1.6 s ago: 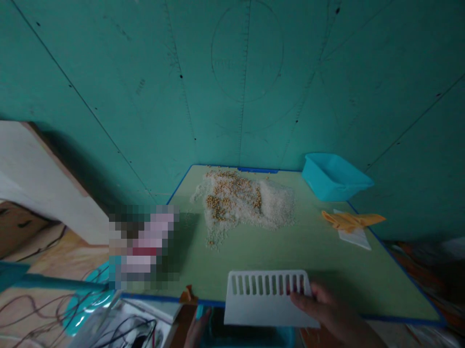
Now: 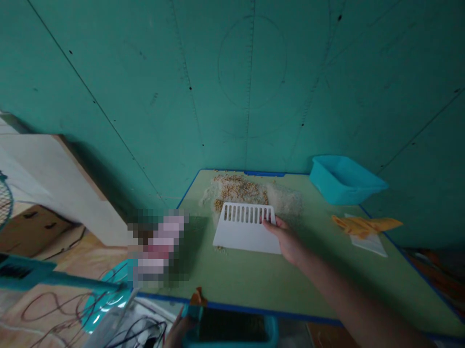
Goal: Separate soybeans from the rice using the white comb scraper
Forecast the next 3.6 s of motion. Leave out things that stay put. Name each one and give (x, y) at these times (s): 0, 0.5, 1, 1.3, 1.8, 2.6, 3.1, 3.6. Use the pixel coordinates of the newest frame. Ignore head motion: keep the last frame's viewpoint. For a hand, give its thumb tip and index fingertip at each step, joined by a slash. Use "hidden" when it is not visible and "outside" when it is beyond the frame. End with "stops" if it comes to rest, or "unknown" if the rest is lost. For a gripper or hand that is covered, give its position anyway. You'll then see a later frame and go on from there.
white comb scraper: (248, 228) (246, 234) (246, 238) (257, 239) (248, 245) (253, 268) (260, 254) (232, 301)
teal basket with soybeans: (231, 329) (234, 327) (237, 332) (243, 334) (240, 329) (242, 342) (249, 338) outside
pile of rice and soybeans: (247, 193) (247, 195) (247, 198) (242, 206) stops
left hand: (194, 317)/(195, 304) (196, 320)/(194, 301) (201, 313)/(202, 302) (206, 322)/(205, 304) (199, 326)/(203, 303) (204, 341)/(207, 299) (208, 336)/(211, 310) (206, 327)/(200, 316)
right hand: (263, 221)/(261, 218) (259, 226)/(258, 223) (262, 229)/(261, 226) (275, 233)/(274, 230) (262, 237)/(262, 235) (269, 258)/(268, 256) (278, 246)/(277, 242) (266, 316)/(252, 319)

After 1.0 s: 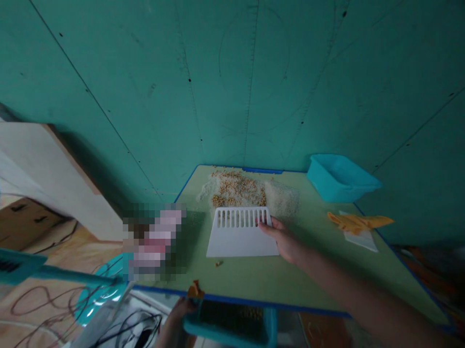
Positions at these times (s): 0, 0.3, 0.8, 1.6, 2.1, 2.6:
white comb scraper: (243, 232) (253, 233) (244, 239) (249, 262) (256, 248) (228, 293)
teal basket with soybeans: (231, 323) (237, 325) (234, 320) (236, 332) (243, 328) (241, 339)
left hand: (196, 306)/(197, 295) (201, 314)/(200, 297) (193, 318)/(198, 296) (198, 332)/(203, 292) (202, 327)/(206, 302) (200, 319)/(194, 308)
right hand: (258, 224)/(257, 221) (271, 227)/(270, 225) (259, 232)/(258, 229) (265, 252)/(264, 250) (274, 240)/(273, 236) (260, 307)/(247, 310)

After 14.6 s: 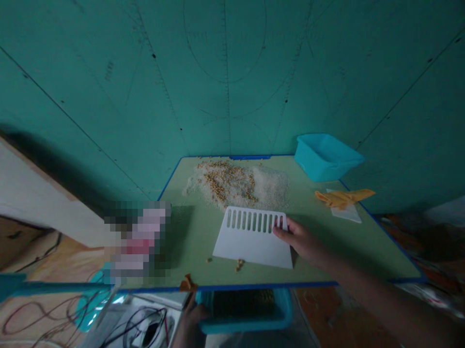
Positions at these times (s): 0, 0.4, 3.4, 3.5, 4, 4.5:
white comb scraper: (254, 237) (259, 248) (283, 193) (281, 197) (269, 203) (267, 209)
right hand: (271, 229)/(269, 229) (276, 242)/(276, 245) (294, 194)/(297, 191) (291, 198)/(295, 195) (276, 206)/(278, 204) (277, 212)/(280, 209)

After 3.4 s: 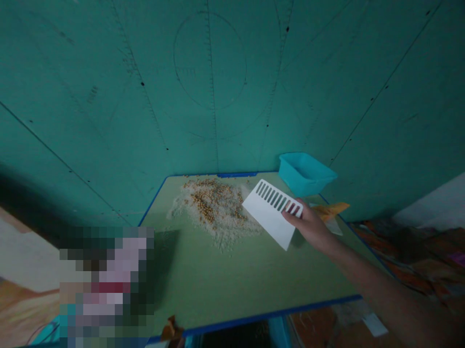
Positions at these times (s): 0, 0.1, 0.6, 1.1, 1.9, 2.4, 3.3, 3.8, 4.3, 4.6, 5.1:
white comb scraper: (272, 212) (271, 216) (260, 224) (258, 230) (257, 225) (256, 231) (272, 244) (310, 239) (275, 257) (264, 266) (260, 275)
teal basket with soybeans: hidden hidden hidden outside outside outside outside (248, 345) outside outside outside
right hand: (282, 212)/(285, 209) (280, 216)/(284, 214) (266, 226)/(269, 223) (269, 233)/(271, 229) (274, 224)/(272, 220) (272, 230)/(271, 226) (291, 244)/(290, 240) (325, 236)/(321, 228) (292, 251)/(289, 245) (281, 256)/(278, 253) (278, 265)/(276, 260)

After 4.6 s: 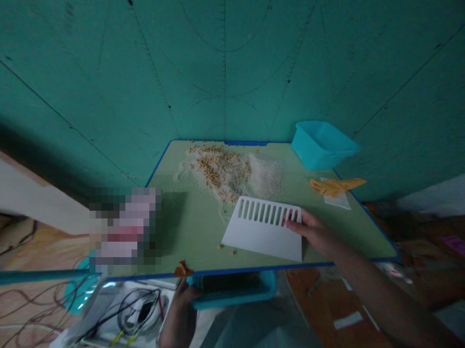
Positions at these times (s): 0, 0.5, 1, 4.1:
white comb scraper: (265, 228) (261, 235) (248, 207) (253, 202)
left hand: (200, 289)/(195, 276) (196, 290)/(197, 270) (194, 293)/(192, 265) unknown
right hand: (284, 221)/(280, 219) (281, 228)/(278, 224) (264, 203)/(265, 199) (269, 202)/(267, 199)

